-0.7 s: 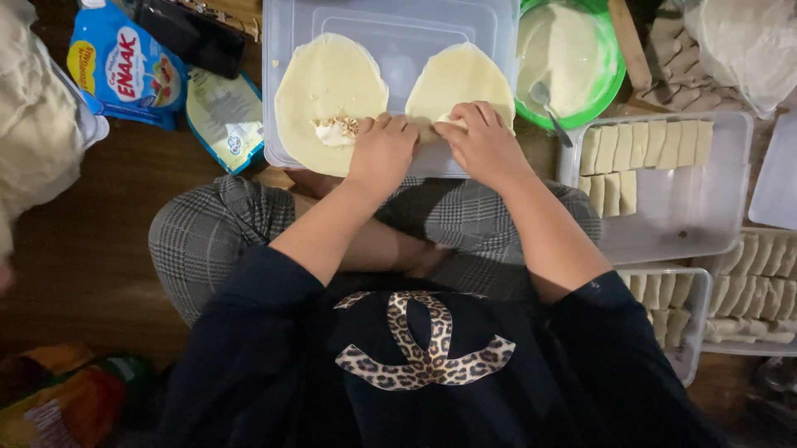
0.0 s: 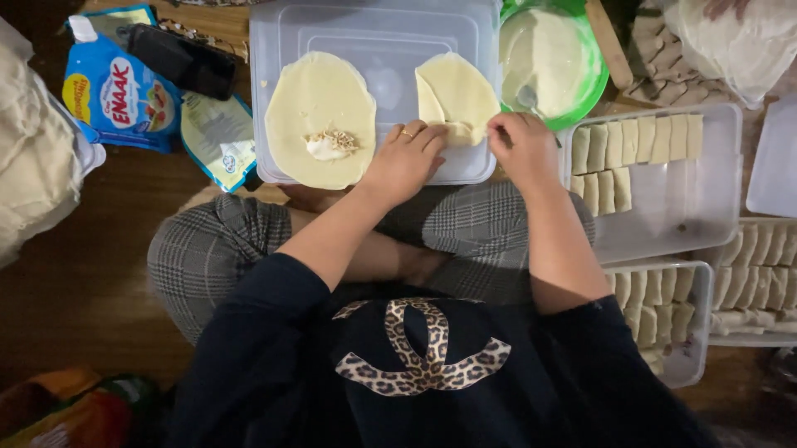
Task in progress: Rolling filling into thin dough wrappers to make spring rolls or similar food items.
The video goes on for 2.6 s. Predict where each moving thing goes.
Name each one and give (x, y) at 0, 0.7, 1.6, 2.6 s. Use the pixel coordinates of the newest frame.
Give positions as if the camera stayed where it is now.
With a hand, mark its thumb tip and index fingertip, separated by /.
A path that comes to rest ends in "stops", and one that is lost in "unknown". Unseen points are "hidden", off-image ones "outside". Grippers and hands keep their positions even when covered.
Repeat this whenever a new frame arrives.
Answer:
filled spring roll wrapper: (457, 101) (447, 97) (448, 74) (449, 53)
left hand: (441, 158)/(443, 140) (439, 148)/(435, 128) (425, 89)/(419, 72) (424, 41)/(417, 33)
right hand: (490, 130)/(492, 126) (454, 141)/(454, 123) (472, 79)/(470, 79) (472, 39)/(467, 35)

